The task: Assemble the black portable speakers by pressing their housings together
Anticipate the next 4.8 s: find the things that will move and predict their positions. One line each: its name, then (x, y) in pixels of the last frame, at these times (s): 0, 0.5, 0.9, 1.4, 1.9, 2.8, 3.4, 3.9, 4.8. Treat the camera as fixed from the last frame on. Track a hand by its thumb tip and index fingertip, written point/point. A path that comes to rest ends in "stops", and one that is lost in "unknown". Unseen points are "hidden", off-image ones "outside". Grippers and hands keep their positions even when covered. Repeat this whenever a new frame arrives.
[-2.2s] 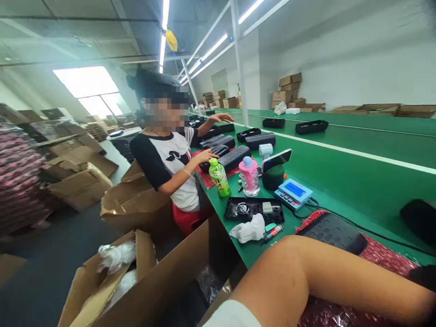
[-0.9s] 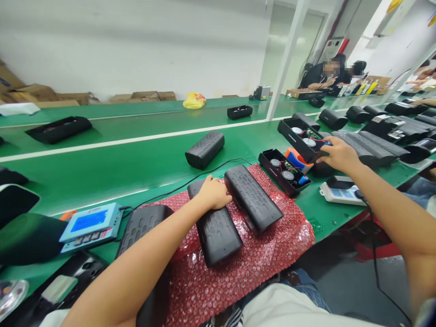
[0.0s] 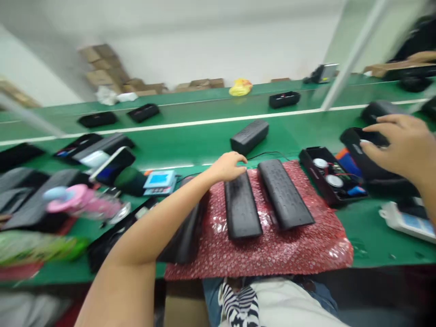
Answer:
black portable speaker: (187, 227) (185, 222) (172, 231) (171, 231) (166, 234) (169, 232) (168, 231) (167, 231) (165, 234)
left hand: (243, 168)/(245, 165) (198, 239)/(169, 218) (179, 241)/(160, 215) (181, 241)/(160, 216) (182, 234)/(161, 216) (180, 234)/(161, 215) stops
right hand: (361, 140)/(362, 131) (205, 210)/(171, 209) (184, 223)/(161, 212) (183, 228)/(162, 213) (178, 228)/(161, 217) (178, 229)/(158, 217) (178, 229)/(156, 217) stops

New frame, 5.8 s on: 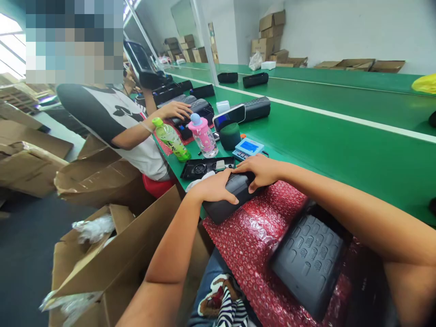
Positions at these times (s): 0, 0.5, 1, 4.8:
black portable speaker: (233, 194) (238, 198) (240, 205) hidden
left hand: (237, 202)/(236, 174) (246, 209)/(240, 184) (229, 209)/(227, 194) unknown
right hand: (250, 190)/(230, 172) (258, 194)/(239, 178) (258, 217)/(229, 190) unknown

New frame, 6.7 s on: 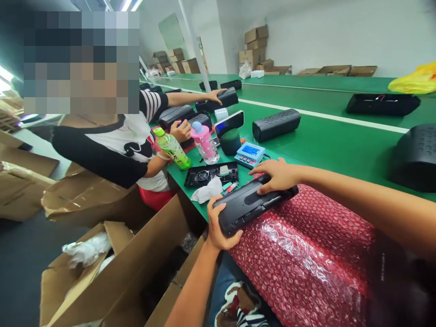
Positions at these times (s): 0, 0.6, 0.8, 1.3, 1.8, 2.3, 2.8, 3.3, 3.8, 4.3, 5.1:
black portable speaker: (253, 200) (256, 209) (257, 208) (257, 208) (256, 206) (257, 207) (257, 207) (258, 206) (260, 206) (262, 205) (262, 203)
left hand: (239, 229)/(224, 206) (241, 242)/(226, 218) (241, 244)/(227, 220) (240, 244)/(226, 221) (242, 245)/(227, 219) (242, 244)/(226, 219) (242, 245)/(226, 219) (242, 244)/(226, 219) (243, 245)/(227, 219) (242, 244)/(226, 219) (242, 241)/(225, 214)
right hand: (257, 193)/(248, 175) (256, 209)/(241, 197) (257, 210)/(242, 196) (256, 211)/(240, 196) (258, 208)/(242, 194) (258, 208)/(242, 195) (257, 207)/(242, 195) (258, 208)/(242, 196) (261, 206)/(243, 198) (260, 207)/(243, 198) (239, 206)/(242, 197)

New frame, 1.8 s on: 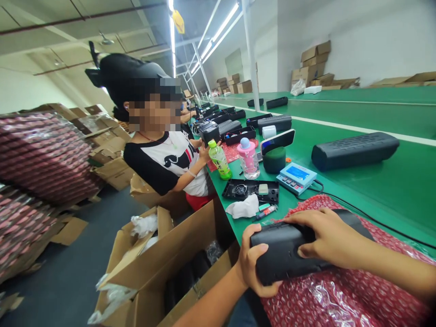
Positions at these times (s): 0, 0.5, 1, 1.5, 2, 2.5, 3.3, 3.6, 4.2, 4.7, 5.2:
black portable speaker: (303, 245) (306, 247) (305, 247) (307, 247) (310, 248) (313, 247) (312, 244) (338, 299) (341, 278) (338, 287) (346, 282)
right hand: (306, 249)/(285, 224) (306, 250)/(285, 224) (306, 248)/(285, 225) (306, 250)/(285, 226) (311, 248)/(286, 228) (310, 248)/(286, 229) (282, 239)/(285, 227) (287, 250)/(303, 262) (292, 245)/(301, 254) (312, 229)/(324, 242) outside/(267, 321)

